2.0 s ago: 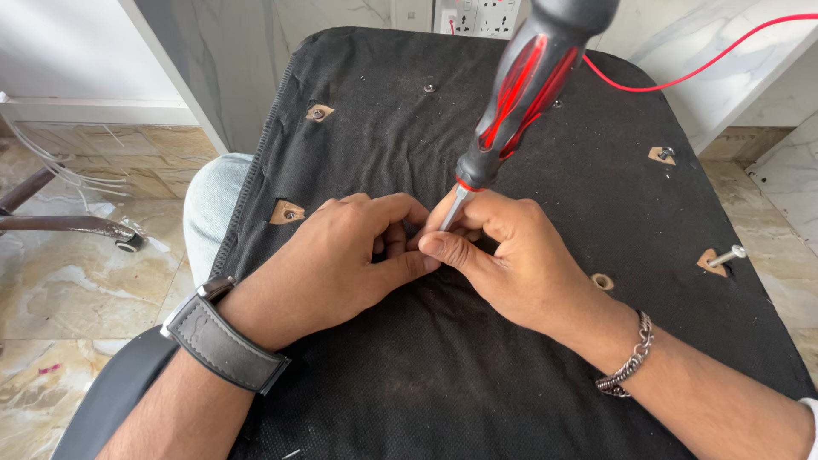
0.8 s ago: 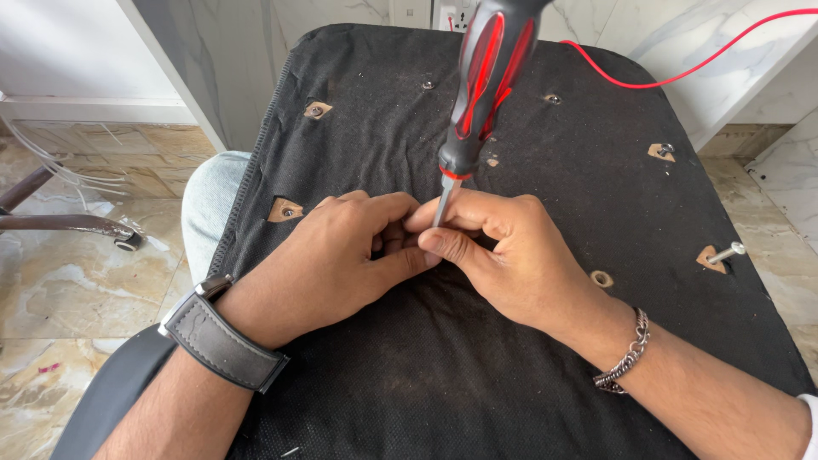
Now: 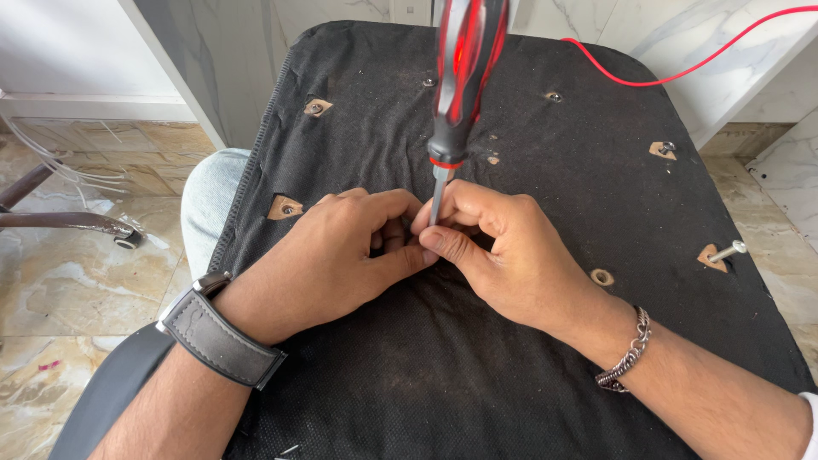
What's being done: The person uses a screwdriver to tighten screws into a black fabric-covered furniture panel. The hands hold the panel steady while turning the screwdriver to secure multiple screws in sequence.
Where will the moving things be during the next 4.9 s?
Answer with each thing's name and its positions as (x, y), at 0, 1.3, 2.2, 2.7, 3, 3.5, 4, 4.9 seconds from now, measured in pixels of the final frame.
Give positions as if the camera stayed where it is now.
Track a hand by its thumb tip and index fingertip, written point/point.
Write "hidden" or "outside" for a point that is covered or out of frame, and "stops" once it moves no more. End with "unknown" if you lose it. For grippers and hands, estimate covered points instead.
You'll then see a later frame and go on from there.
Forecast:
red and black screwdriver: (455, 112) (473, 126) (482, 119) (461, 106) (431, 112) (474, 116) (452, 139) (409, 131)
left hand: (434, 255)/(408, 251) (430, 260)/(409, 250) (432, 263)/(422, 243) (434, 261)/(411, 247) (436, 259)/(415, 245) (434, 260)/(411, 254) (432, 261)/(424, 247) (435, 255)/(416, 249)
right hand: (421, 239)/(418, 236) (418, 250)/(416, 242) (423, 239)/(425, 240) (426, 222)/(418, 225) (422, 231)/(411, 227) (421, 235)/(428, 232) (418, 240)/(428, 233) (416, 242)/(419, 241)

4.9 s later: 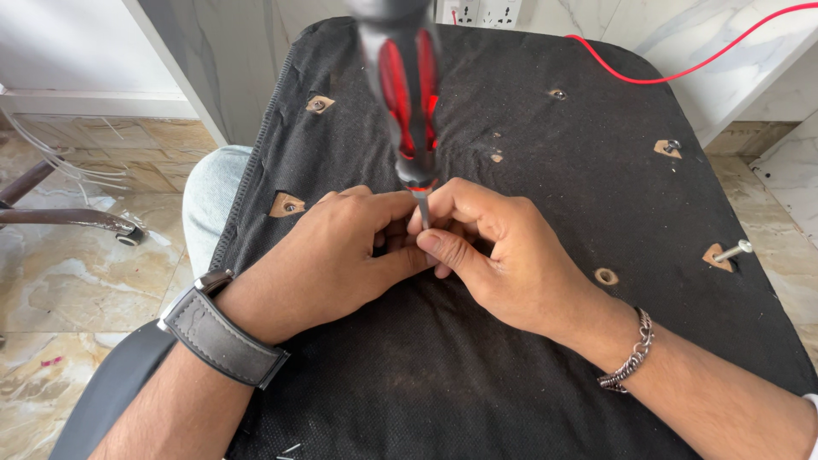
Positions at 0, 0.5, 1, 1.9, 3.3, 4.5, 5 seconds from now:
red and black screwdriver: (413, 128) (430, 116) (450, 112) (455, 124) (463, 109) (464, 122) (443, 116)
right hand: (419, 241)/(422, 239) (428, 227)/(419, 229) (432, 224)/(428, 224) (431, 233)/(417, 217) (431, 225)/(419, 216) (426, 232)/(433, 231) (428, 229)/(433, 228)

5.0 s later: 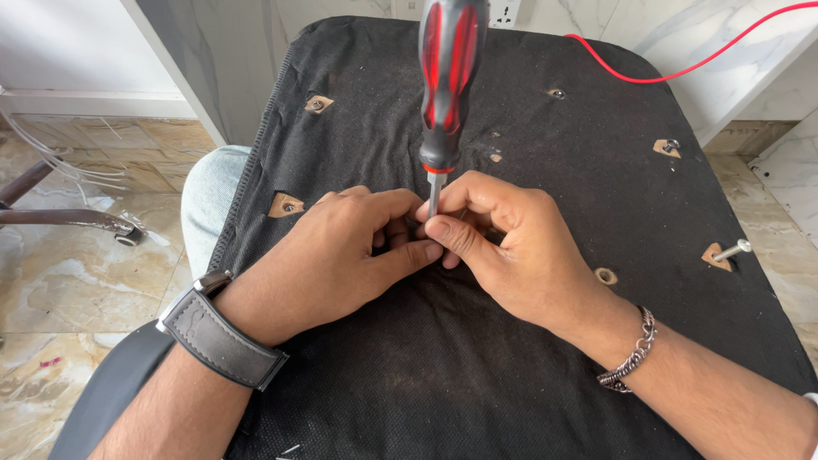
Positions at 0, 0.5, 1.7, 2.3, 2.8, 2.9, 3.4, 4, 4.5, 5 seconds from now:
red and black screwdriver: (444, 115) (443, 115) (462, 111) (444, 122) (482, 126) (474, 122) (477, 126) (498, 122) (463, 104) (452, 118)
right hand: (428, 228)/(433, 227) (424, 230)/(435, 227) (436, 222)/(418, 213) (431, 228)/(417, 224) (433, 229)/(418, 226) (434, 226)/(419, 226) (431, 232)/(417, 224) (428, 235)/(426, 232) (429, 226)/(433, 230) (434, 228)/(414, 212)

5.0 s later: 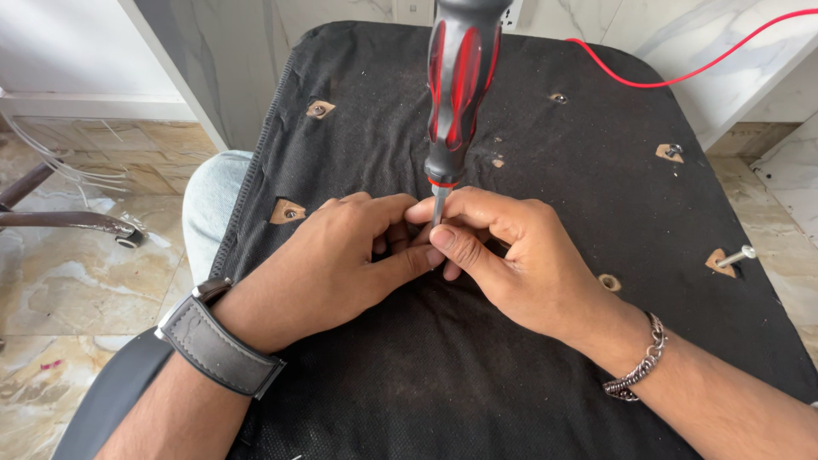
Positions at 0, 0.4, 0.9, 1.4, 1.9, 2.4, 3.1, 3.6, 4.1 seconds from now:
red and black screwdriver: (452, 128) (502, 137) (472, 130) (484, 126) (466, 120) (471, 133) (490, 132) (475, 142) (453, 128)
right hand: (435, 238)/(415, 221) (430, 244)/(440, 238) (434, 240)/(430, 234) (438, 236)/(417, 229) (436, 229)/(419, 224) (434, 242)/(422, 228) (434, 242)/(432, 237) (433, 247)/(427, 246) (431, 242)/(419, 238)

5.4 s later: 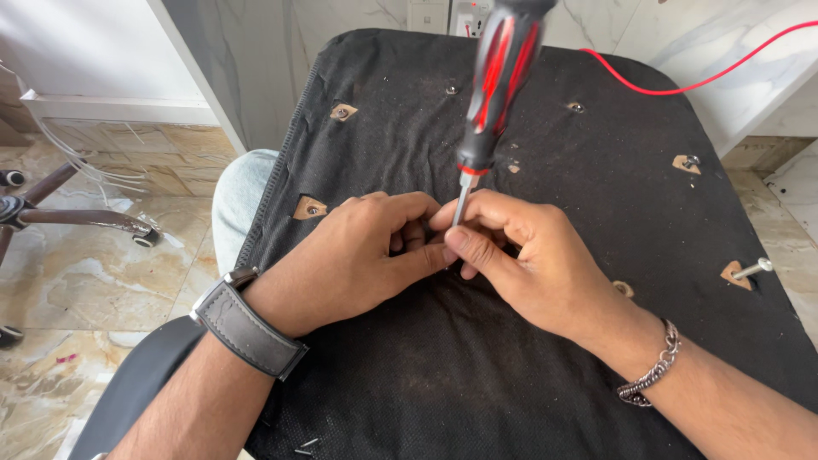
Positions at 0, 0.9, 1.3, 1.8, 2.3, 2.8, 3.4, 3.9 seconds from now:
red and black screwdriver: (487, 118) (530, 143) (494, 129) (505, 118) (538, 131) (517, 126) (511, 120) (496, 120)
right hand: (448, 239)/(437, 231) (452, 251)/(454, 253) (449, 244)/(443, 239) (459, 233)/(449, 235) (448, 244)/(456, 243) (447, 234)/(443, 236) (452, 230)/(443, 228) (447, 239)/(446, 234)

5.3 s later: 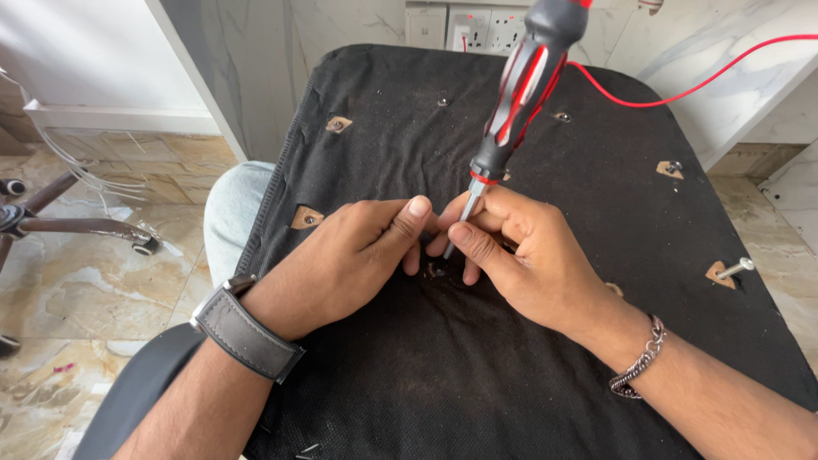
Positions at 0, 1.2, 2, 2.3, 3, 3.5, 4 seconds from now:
red and black screwdriver: (505, 129) (558, 160) (669, 221) (700, 195) outside (794, 221) outside
black fabric-covered seat panel: (505, 258) (505, 258) (519, 232) (525, 215) (526, 217) (508, 222) (485, 211)
left hand: (422, 204)/(410, 262) (391, 334)/(359, 242) (415, 307)/(419, 294) (376, 236)/(377, 215) (309, 254)/(254, 240) (262, 265)/(227, 256) (262, 192)/(225, 143)
right hand: (453, 230)/(441, 225) (453, 232)/(437, 245) (546, 278)/(523, 288) (578, 236)/(554, 246) (728, 235)/(704, 238) (662, 246)/(642, 255) (682, 314)/(650, 313)

